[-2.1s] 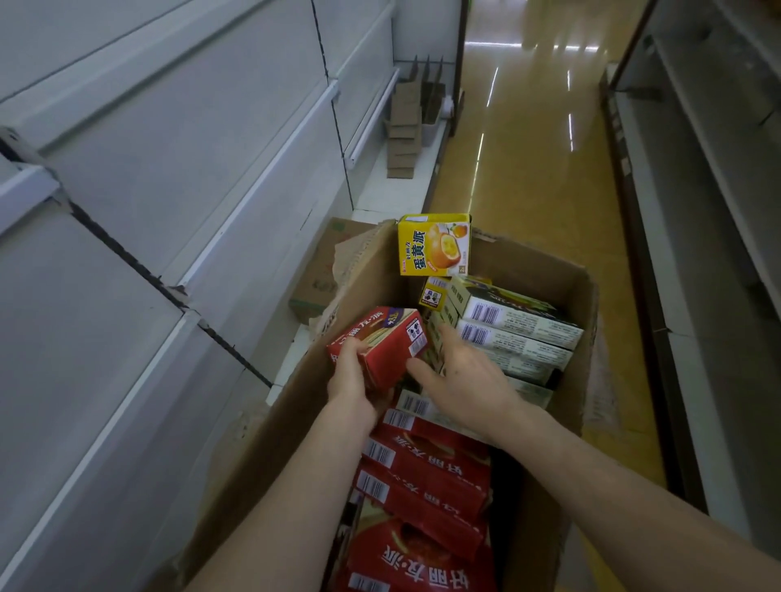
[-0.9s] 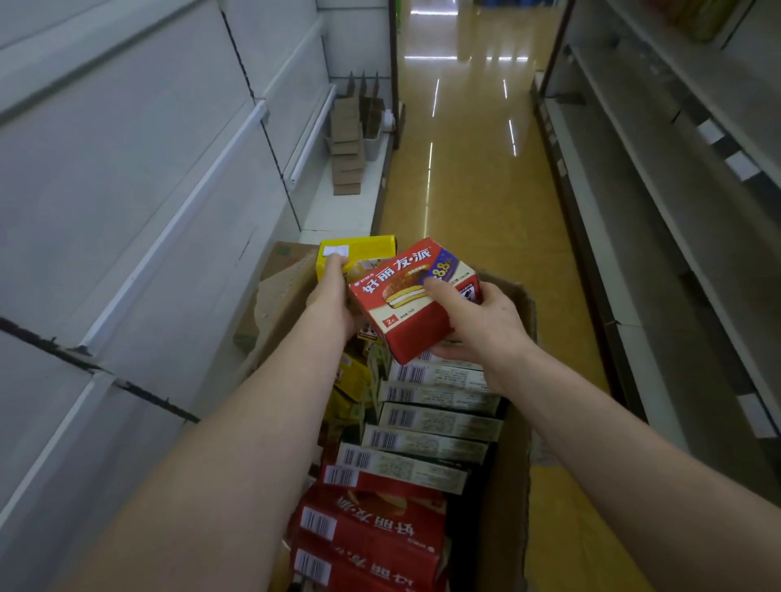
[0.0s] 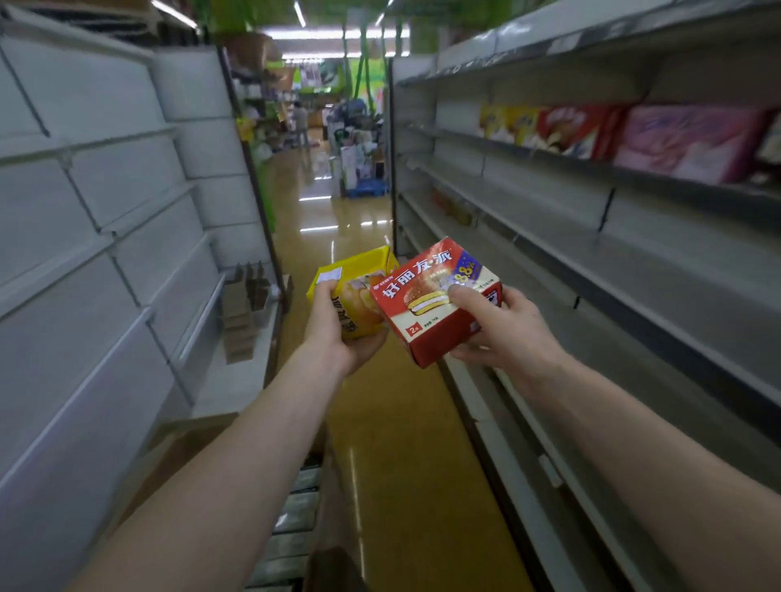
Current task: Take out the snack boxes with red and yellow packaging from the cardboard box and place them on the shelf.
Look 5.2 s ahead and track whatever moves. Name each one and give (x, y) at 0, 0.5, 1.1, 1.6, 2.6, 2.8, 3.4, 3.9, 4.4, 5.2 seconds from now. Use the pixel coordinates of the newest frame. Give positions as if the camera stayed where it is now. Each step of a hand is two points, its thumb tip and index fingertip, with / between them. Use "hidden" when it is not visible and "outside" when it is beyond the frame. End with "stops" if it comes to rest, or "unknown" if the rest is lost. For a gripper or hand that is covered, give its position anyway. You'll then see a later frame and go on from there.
small red Choco Pie box: (437, 300) outside outside outside outside outside outside stops
yellow egg-yolk pie box: (353, 292) (682, 177) outside outside outside outside outside outside outside outside
left hand: (353, 280)/(366, 300) (664, 160)/(684, 183) outside outside outside outside outside outside outside outside
right hand: (447, 289)/(471, 286) outside outside outside outside outside outside outside outside unknown

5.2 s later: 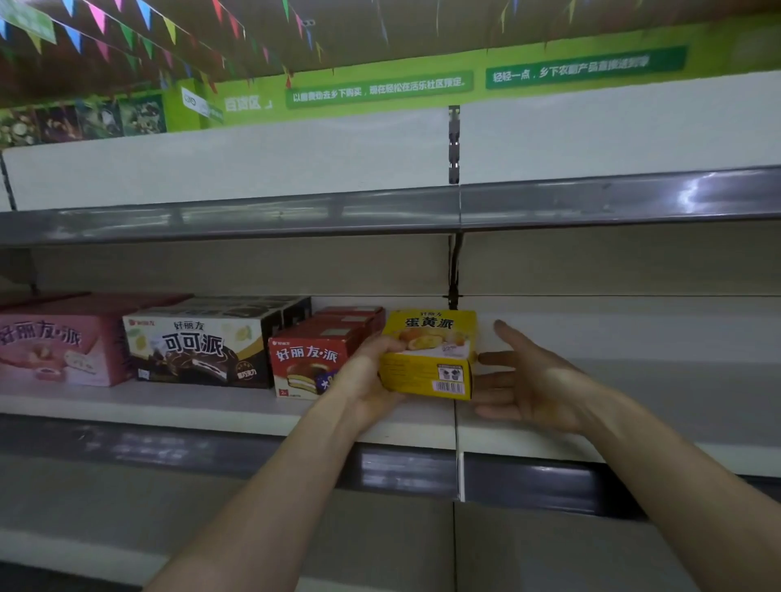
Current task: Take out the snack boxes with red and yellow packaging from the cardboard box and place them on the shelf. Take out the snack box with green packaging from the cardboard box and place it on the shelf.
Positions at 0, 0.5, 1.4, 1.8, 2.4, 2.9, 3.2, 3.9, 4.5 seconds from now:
yellow egg-yolk pie box: (428, 353) (424, 349) (422, 332) (416, 330) (414, 327) (473, 395) (473, 395) hidden hidden
left hand: (410, 350)/(420, 336) (416, 359)/(418, 339) (419, 349)/(386, 306) (415, 357)/(395, 305) (411, 336)/(409, 337) (299, 471)/(297, 455) outside unknown
right hand: (484, 332)/(472, 364) (452, 365)/(451, 351) (450, 335)/(454, 333) (439, 337)/(429, 309) (436, 322)/(425, 314) (361, 449)/(355, 454) outside unknown

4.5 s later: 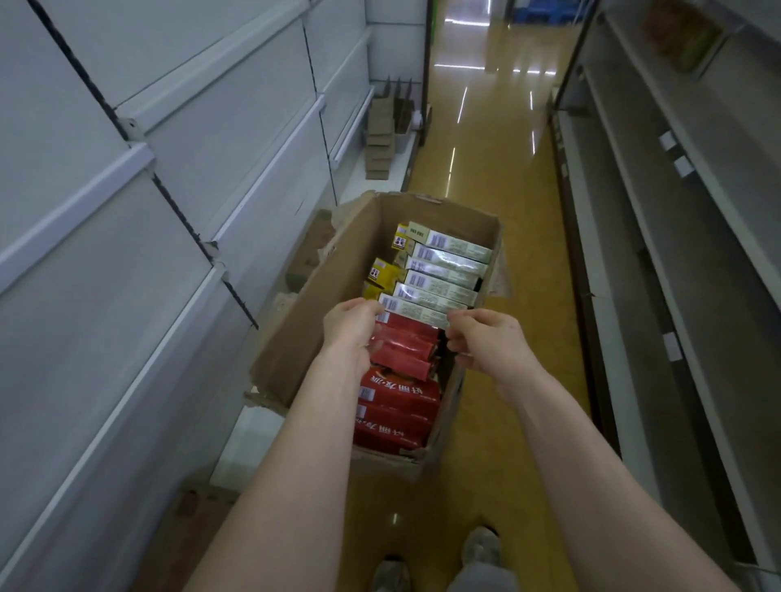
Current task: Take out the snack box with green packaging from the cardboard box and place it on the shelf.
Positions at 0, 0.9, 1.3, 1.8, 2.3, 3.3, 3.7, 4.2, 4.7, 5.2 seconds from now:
green matcha pie box: (449, 243) (449, 243) (452, 243) (446, 244) (468, 232) (484, 240) (485, 219) (562, 171) outside hidden
green matcha pie box: (448, 260) (448, 260) (448, 260) (448, 260) (448, 260) (442, 256) (442, 245) (483, 182) outside hidden
left hand: (381, 312)/(381, 303) (421, 237)/(418, 238) (437, 224)/(429, 235) (439, 241)/(439, 250) (423, 212)/(424, 223) (442, 259)/(433, 239) (436, 240)/(436, 228) (485, 151)/(470, 153) outside unknown
right hand: (454, 315)/(444, 318) (455, 238)/(458, 235) (447, 240)/(445, 248) (444, 240)/(443, 242) (466, 231)/(472, 231) (482, 242)/(490, 243) (481, 226)/(495, 223) (582, 164)/(586, 173) outside unknown

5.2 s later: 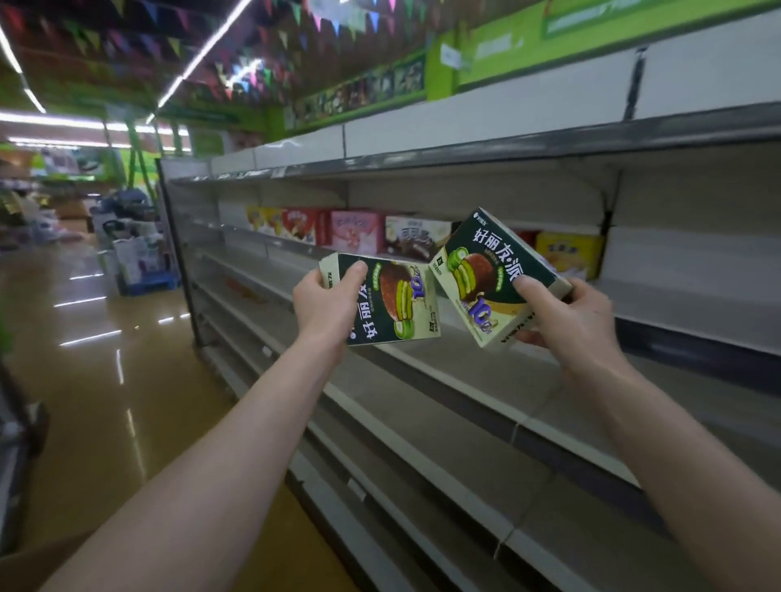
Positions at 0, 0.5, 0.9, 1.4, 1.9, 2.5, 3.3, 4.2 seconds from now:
green matcha pie box: (497, 277) (662, 248) (675, 238) (686, 241) (679, 237) (656, 247) (659, 221) (659, 221)
green matcha pie box: (383, 299) (522, 257) (565, 253) (600, 267) (640, 277) (649, 293) (688, 258) (671, 253)
left hand: (364, 265)/(357, 273) (497, 225)/(491, 236) (546, 221)/(536, 235) (581, 240)/(581, 252) (610, 248)/(618, 254) (621, 268)/(625, 274) (633, 229)/(646, 237) (611, 220)/(638, 255)
right hand: (518, 274)/(526, 276) (690, 241)/(698, 246) (701, 233)/(717, 237) (724, 242)/(743, 240) (717, 248)/(734, 235) (706, 251)/(712, 240) (733, 229)/(716, 244) (714, 289)/(711, 286)

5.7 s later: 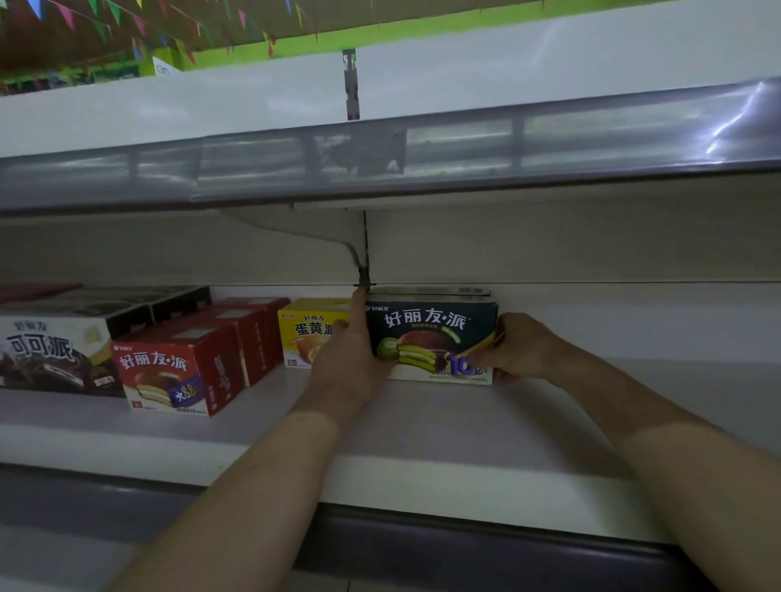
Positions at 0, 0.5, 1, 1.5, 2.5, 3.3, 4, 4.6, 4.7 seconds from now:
green matcha pie box: (431, 341) (430, 334) (428, 336) (428, 336) (366, 372) stops
left hand: (394, 352)/(358, 280) (384, 345)/(354, 281) (364, 351)/(330, 298) (382, 341)/(378, 277) (366, 369)/(371, 319) unknown
right hand: (462, 365)/(475, 351) (464, 356)/(494, 335) (465, 355)/(484, 299) (460, 346)/(473, 267) (410, 392)/(389, 351) outside unknown

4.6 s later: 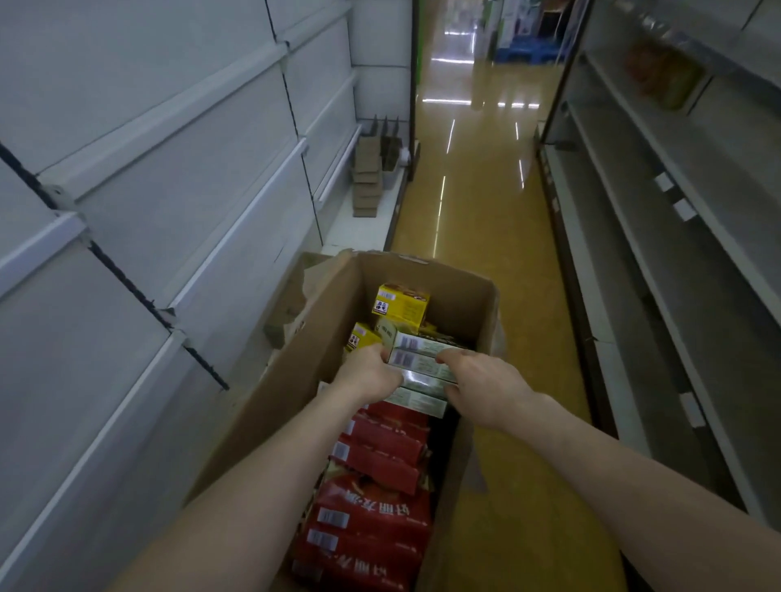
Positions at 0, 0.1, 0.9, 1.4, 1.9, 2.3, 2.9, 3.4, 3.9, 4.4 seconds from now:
green matcha pie box: (422, 344) (422, 344) (455, 336) (446, 345) (454, 323) (470, 300) (723, 231) outside hidden hidden
green matcha pie box: (421, 364) (421, 364) (413, 366) (408, 367) (422, 344) (424, 322) (603, 242) outside hidden hidden
left hand: (401, 374)/(393, 363) (401, 366)/(388, 349) (408, 317)/(413, 323) (422, 371)/(401, 337) (418, 343)/(410, 321) (427, 295)/(409, 292) (639, 172)/(606, 194) outside unknown
right hand: (448, 378)/(437, 354) (443, 376)/(431, 348) (423, 309)/(417, 325) (450, 318)/(458, 324) (453, 328)/(467, 310) (482, 298)/(494, 291) outside unknown

